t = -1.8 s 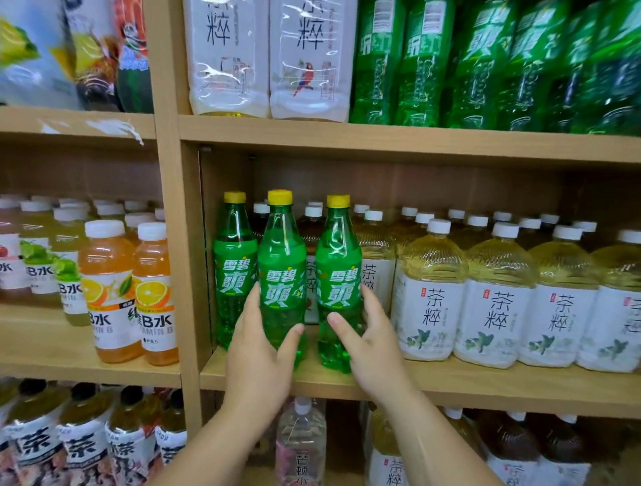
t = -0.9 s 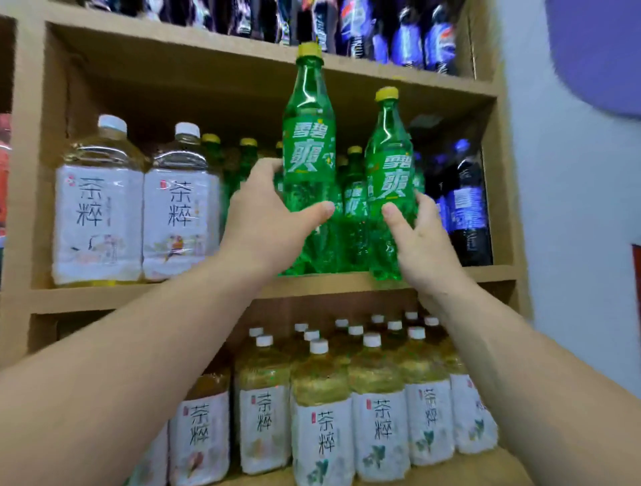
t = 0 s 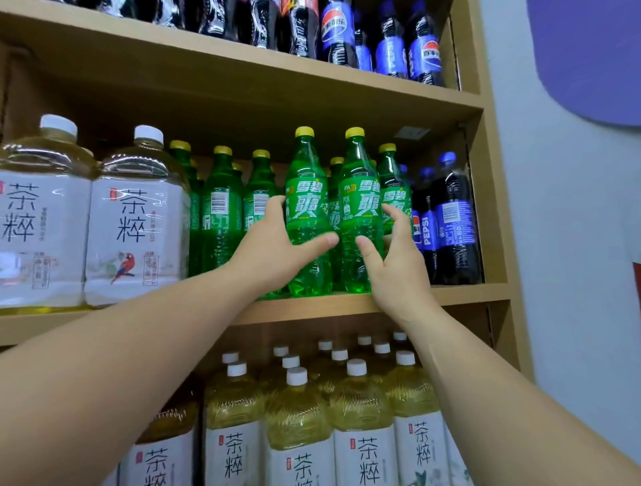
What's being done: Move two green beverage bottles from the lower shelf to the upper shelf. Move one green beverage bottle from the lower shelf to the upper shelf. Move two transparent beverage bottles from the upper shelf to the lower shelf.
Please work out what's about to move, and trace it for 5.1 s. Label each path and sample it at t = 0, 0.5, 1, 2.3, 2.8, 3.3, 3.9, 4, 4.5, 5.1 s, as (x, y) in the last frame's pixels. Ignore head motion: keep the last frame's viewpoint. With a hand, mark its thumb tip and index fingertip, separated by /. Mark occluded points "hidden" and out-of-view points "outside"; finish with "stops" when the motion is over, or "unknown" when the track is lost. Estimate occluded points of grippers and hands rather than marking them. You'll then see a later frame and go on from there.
green Sprite bottle with yellow cap: (307, 212) (318, 212) (321, 218) stops
green Sprite bottle with yellow cap: hidden hidden hidden outside (231, 277) (263, 198) (269, 214) (268, 213) (261, 209) (261, 209)
large clear bottle of yellow tea with white label: (35, 220) (35, 220) (35, 220) (35, 220) (35, 220) (35, 220) (35, 220) (35, 220) (35, 220) (54, 216)
large clear bottle of amber tea with parrot label: (138, 220) (138, 220) (138, 220) (138, 220) (138, 220) (138, 220) (138, 220) (138, 220) (138, 220) (155, 214)
left hand: (335, 236)/(285, 193) (327, 252)/(294, 194) (299, 257)/(280, 213) outside (241, 397)/(189, 266) (275, 242)/(236, 170) (282, 254)/(246, 182) (281, 254)/(247, 184) (81, 221)/(65, 176) (58, 211)/(3, 141)
right hand: (361, 236)/(385, 202) (360, 242)/(378, 205) (359, 253)/(377, 219) outside (235, 286)/(240, 247) (263, 209)/(287, 166) (297, 270)/(307, 235) (299, 269)/(308, 237) (146, 248)/(179, 209) (145, 235)/(196, 199)

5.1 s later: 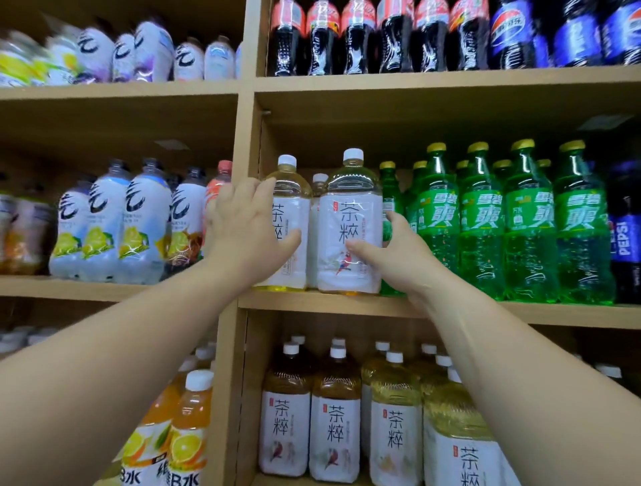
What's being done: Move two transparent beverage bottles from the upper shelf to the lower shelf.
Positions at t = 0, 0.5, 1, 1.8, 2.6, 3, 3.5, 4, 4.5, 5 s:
large clear bottle of yellow tea with white label: (284, 225) (281, 229) (292, 218) (267, 223) outside outside outside (371, 460) (390, 449) (400, 441)
large clear bottle of amber tea with parrot label: (351, 224) (361, 225) (366, 225) (414, 243) (295, 444) (278, 433) stops
left hand: (297, 223)/(270, 179) (293, 184)/(298, 160) (321, 186)/(322, 153) (287, 182)/(252, 149) (176, 474)/(156, 422) outside/(167, 431) (254, 474)/(225, 413) (380, 425)/(353, 381) (401, 463)/(365, 401) (405, 464)/(377, 427)
right hand: (348, 241)/(376, 211) (360, 237)/(384, 211) (363, 238)/(385, 212) (412, 274)/(456, 226) (295, 467)/(324, 425) (274, 470)/(306, 432) (301, 456)/(325, 430) outside/(468, 458) outside/(472, 467) outside/(475, 465)

